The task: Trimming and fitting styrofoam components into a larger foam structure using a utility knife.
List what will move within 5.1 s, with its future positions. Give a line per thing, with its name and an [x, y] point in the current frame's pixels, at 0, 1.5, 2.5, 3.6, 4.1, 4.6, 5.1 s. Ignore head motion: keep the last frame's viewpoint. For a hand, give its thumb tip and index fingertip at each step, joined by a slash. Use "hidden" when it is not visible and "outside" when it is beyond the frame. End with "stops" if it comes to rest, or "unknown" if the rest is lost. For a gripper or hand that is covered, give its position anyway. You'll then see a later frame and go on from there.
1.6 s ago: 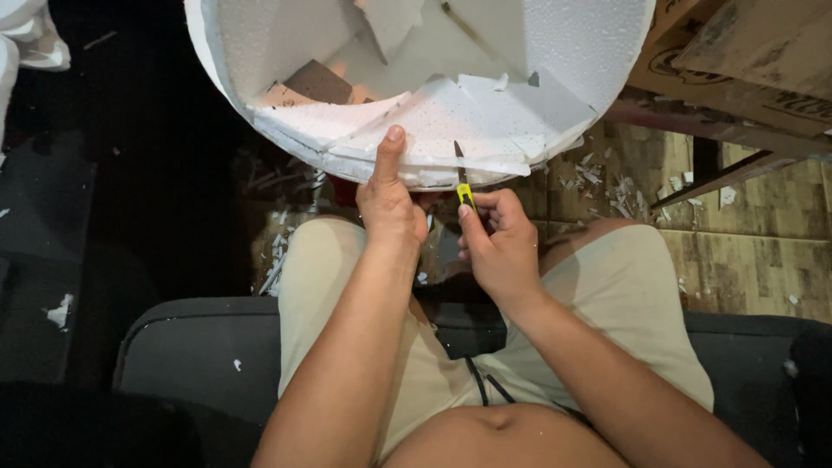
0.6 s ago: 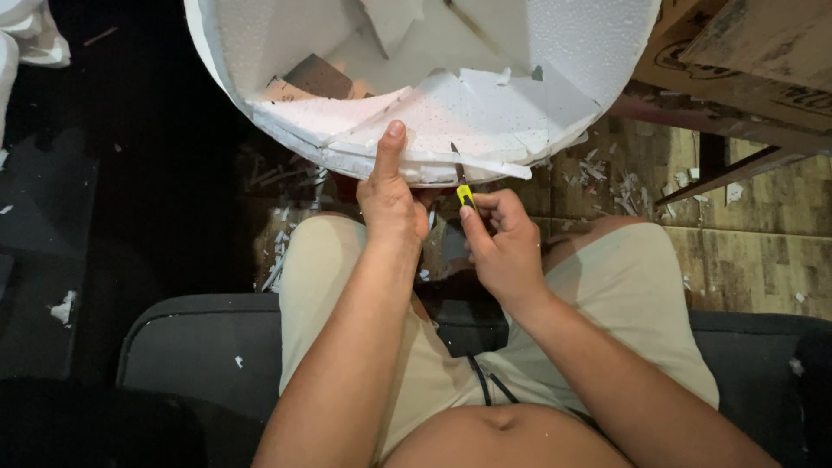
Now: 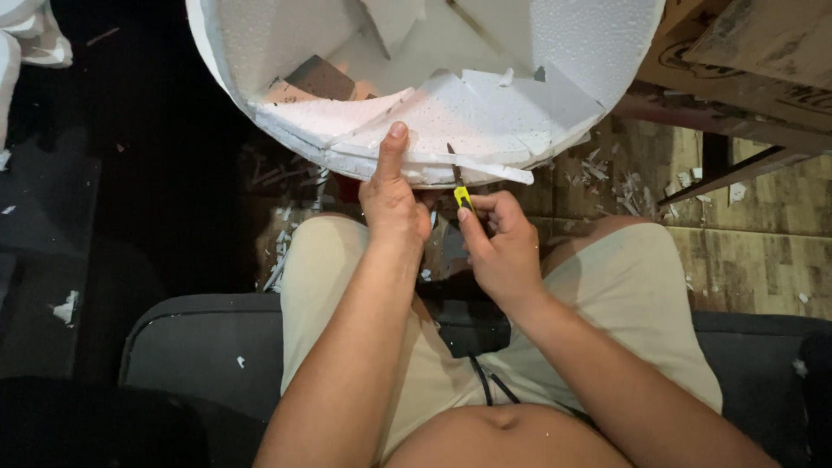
yellow utility knife: [462, 195] [452, 196] [438, 186] [429, 188] [425, 184] [414, 182] [426, 198]
left hand: [404, 118]/[394, 146] [330, 104]/[348, 123] [328, 115]/[347, 120] [327, 108]/[346, 120] [330, 105]/[347, 117] [328, 108]/[350, 118] [292, 111]/[333, 121]
right hand: [466, 207]/[468, 202] [459, 210]/[462, 200] [442, 202]/[447, 192] [433, 205]/[437, 195] [431, 201]/[437, 192] [417, 201]/[424, 192] [429, 215]/[436, 203]

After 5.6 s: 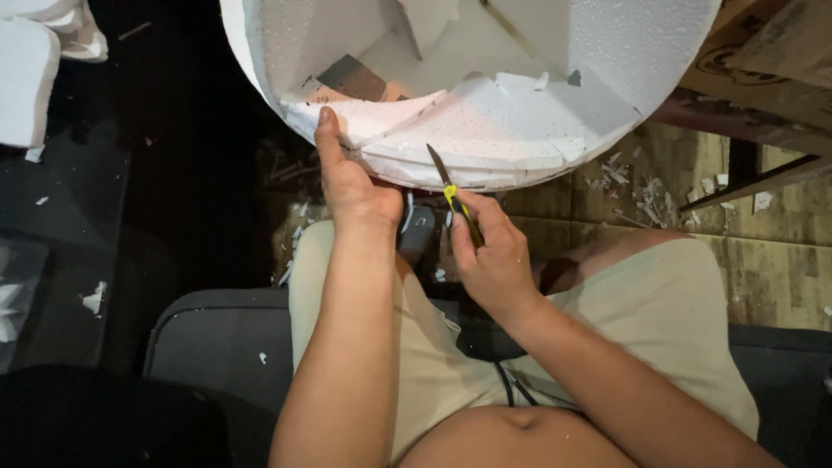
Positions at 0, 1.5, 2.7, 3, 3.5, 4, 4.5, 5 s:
yellow utility knife: [451, 194] [432, 196] [425, 193] [421, 188] [422, 189] [424, 192] [422, 195] [415, 189]
right hand: [459, 215]/[457, 192] [437, 222]/[439, 198] [430, 218]/[433, 196] [427, 213]/[429, 190] [429, 214]/[431, 191] [433, 216]/[434, 193] [429, 223]/[430, 200] [423, 215]/[422, 191]

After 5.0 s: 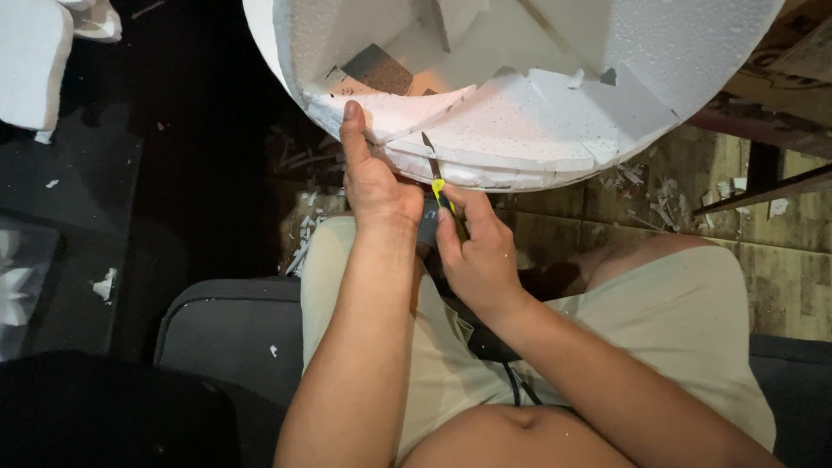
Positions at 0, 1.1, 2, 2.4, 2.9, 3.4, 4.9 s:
yellow utility knife: [438, 187] [425, 177] [415, 173] [418, 183] [407, 173] [413, 184] [508, 214]
left hand: [349, 100]/[370, 106] [348, 106]/[371, 113] [351, 101]/[379, 111] [343, 101]/[378, 105] [349, 101]/[382, 105] [321, 117]/[362, 113] [307, 117]/[320, 123]
right hand: [445, 214]/[446, 190] [433, 202]/[433, 183] [423, 197]/[422, 180] [426, 208]/[424, 190] [415, 197]/[414, 180] [421, 210]/[418, 192] [518, 234]/[521, 203]

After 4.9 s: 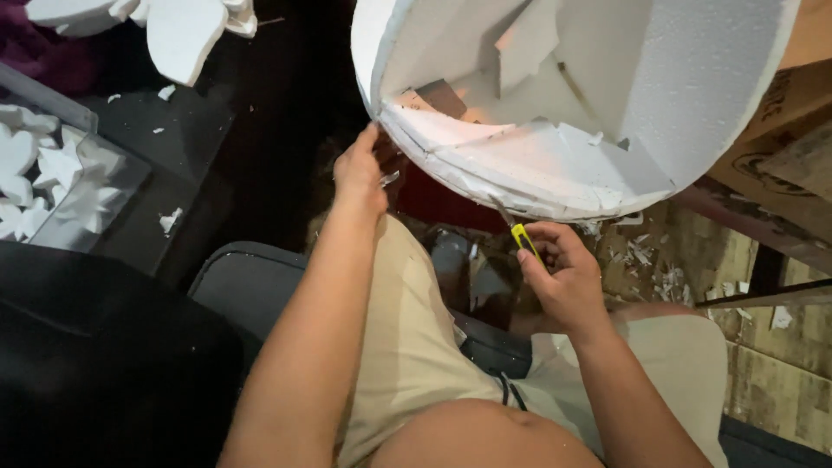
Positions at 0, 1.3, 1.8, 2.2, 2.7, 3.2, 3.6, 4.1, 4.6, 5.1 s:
yellow utility knife: [520, 234] [631, 259] [552, 237] [543, 234] [549, 225] [551, 226] [550, 229] [558, 228] [562, 225] [565, 226]
left hand: [376, 122]/[383, 131] [499, 207]/[498, 216] [519, 167]/[521, 186] [522, 172]/[529, 189] [534, 168]/[528, 182] [536, 171]/[525, 185] [539, 165]/[526, 182] [541, 164]/[521, 179] [547, 161]/[521, 174] [557, 161]/[521, 173]
right hand: [525, 252]/[532, 227] [623, 258]/[626, 252] [552, 242]/[545, 236] [545, 237]/[537, 234] [550, 228]/[541, 228] [552, 231]/[543, 231] [554, 234]/[544, 235] [561, 233]/[551, 235] [566, 230]/[555, 233] [569, 232]/[558, 236]

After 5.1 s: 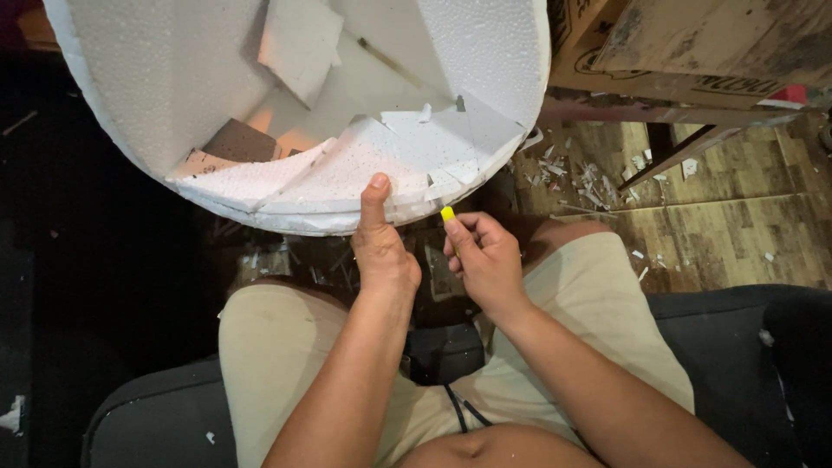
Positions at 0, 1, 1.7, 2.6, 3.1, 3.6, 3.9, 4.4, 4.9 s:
yellow utility knife: [447, 214] [448, 226] [449, 214] [453, 203] [459, 201] [464, 204] [466, 203] [474, 199] [480, 190]
right hand: [453, 219]/[446, 227] [452, 230]/[446, 235] [453, 219]/[446, 226] [456, 206]/[448, 216] [463, 206]/[455, 215] [469, 208]/[461, 214] [468, 208]/[459, 212] [479, 202]/[471, 209] [486, 194]/[475, 204]

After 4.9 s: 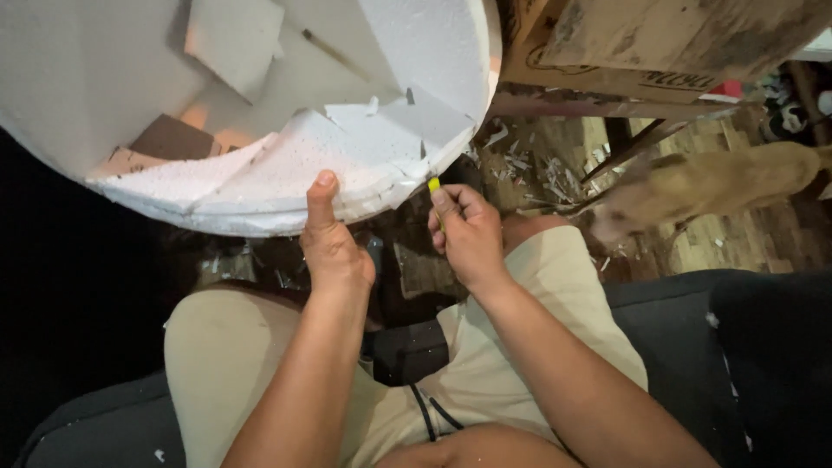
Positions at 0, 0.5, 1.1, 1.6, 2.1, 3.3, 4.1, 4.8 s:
yellow utility knife: [434, 185] [437, 182] [443, 176] [447, 169] [454, 168] [480, 159] [513, 181] [514, 169]
left hand: [332, 172]/[329, 174] [333, 174]/[330, 178] [327, 177]/[318, 182] [328, 174]/[316, 176] [327, 174]/[316, 177] [325, 168]/[312, 175] [408, 197]/[399, 197] [467, 139]/[463, 125]
right hand: [440, 189]/[429, 198] [441, 188]/[432, 196] [447, 182]/[438, 189] [452, 176]/[444, 181] [459, 172]/[454, 176] [484, 162]/[479, 166] [503, 185]/[514, 179] [498, 166]/[499, 169]

